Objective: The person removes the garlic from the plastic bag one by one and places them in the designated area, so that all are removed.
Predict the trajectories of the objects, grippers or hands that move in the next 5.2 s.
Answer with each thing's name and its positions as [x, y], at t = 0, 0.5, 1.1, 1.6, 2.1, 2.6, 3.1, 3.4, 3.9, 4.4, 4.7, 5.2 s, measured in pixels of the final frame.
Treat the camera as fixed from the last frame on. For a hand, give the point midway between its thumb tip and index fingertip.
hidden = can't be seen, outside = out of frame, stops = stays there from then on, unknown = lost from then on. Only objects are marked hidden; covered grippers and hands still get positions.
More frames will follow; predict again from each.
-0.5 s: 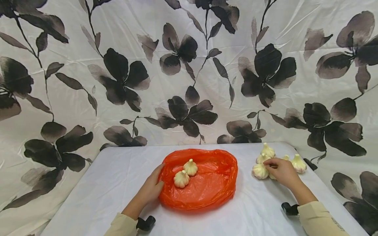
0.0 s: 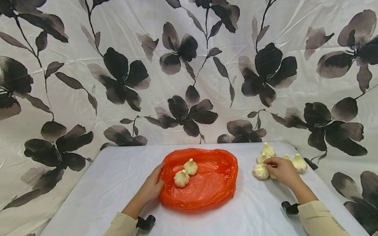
right hand: [258, 164] [251, 161] [238, 158] [226, 156] [215, 153] [205, 152] [193, 153] [187, 157] [181, 165] [177, 170] [176, 172] [178, 173]

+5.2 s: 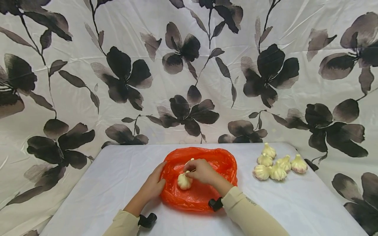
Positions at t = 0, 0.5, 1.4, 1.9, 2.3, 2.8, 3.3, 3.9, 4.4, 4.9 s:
white garlic bulb: [185, 181] [190, 179] [208, 165] [220, 161] [231, 157] [240, 155] [245, 153] [250, 155] [252, 159] [253, 161]
right hand: [180, 172] [183, 168] [202, 155] [216, 150] [227, 146] [237, 144] [242, 143] [244, 146] [245, 150] [247, 152]

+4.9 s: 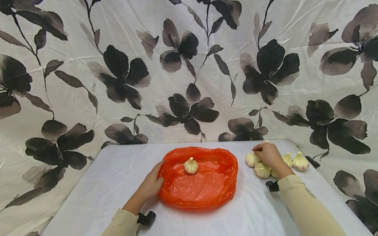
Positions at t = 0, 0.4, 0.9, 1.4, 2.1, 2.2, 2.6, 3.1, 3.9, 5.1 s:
white garlic bulb: [191, 166] [191, 166] [191, 166] [191, 166] [191, 166] [191, 166] [191, 166] [191, 166] [187, 167] [194, 159]
right hand: [247, 150] [247, 150] [242, 147] [232, 144] [212, 144] [209, 144] [197, 148] [187, 156] [181, 160] [189, 150]

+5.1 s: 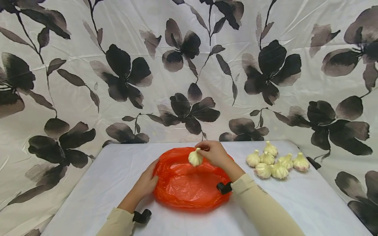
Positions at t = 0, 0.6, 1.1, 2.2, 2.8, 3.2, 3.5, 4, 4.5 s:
white garlic bulb: [196, 158] [213, 154] [231, 155] [267, 165] [275, 174] [276, 178] [278, 182] stops
right hand: [191, 149] [208, 144] [227, 145] [262, 155] [269, 163] [270, 168] [271, 171] stops

